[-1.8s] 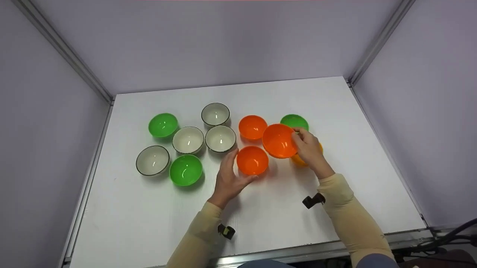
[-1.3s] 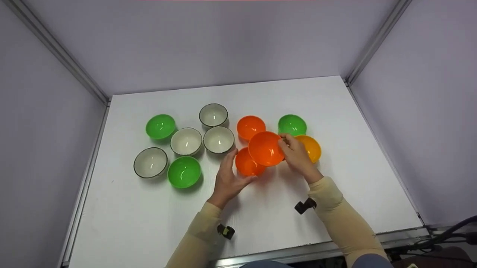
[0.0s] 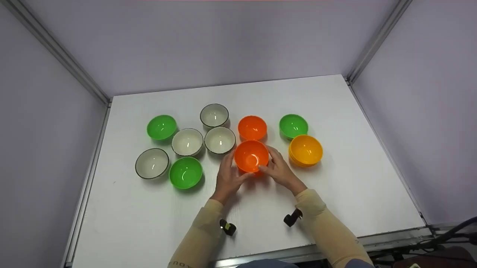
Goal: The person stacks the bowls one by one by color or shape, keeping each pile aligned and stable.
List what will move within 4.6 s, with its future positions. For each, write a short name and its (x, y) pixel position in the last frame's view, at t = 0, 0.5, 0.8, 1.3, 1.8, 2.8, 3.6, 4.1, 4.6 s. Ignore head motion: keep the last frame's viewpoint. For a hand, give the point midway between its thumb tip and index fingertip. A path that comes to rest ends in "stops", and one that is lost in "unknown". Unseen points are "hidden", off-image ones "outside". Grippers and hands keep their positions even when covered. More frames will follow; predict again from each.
orange plastic bowl: (251, 156) (252, 158) (254, 158) (253, 159) (256, 158) (267, 158) stops
left hand: (244, 160) (244, 161) (245, 162) (245, 164) (249, 162) (259, 162) stops
right hand: (260, 156) (260, 160) (261, 160) (261, 162) (265, 160) (272, 163) (274, 163) (276, 166) (276, 180)

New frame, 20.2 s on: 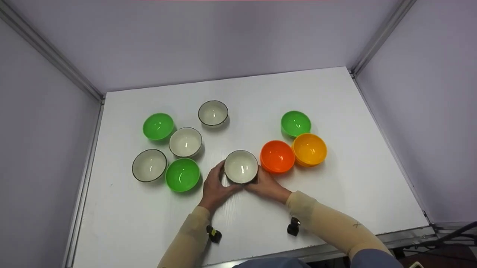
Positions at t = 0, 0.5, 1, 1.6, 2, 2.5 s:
left hand: (232, 173) (232, 173) (227, 177) (206, 163) (169, 140) (166, 143)
right hand: (244, 172) (245, 174) (249, 193) (233, 167) (215, 149) (214, 146)

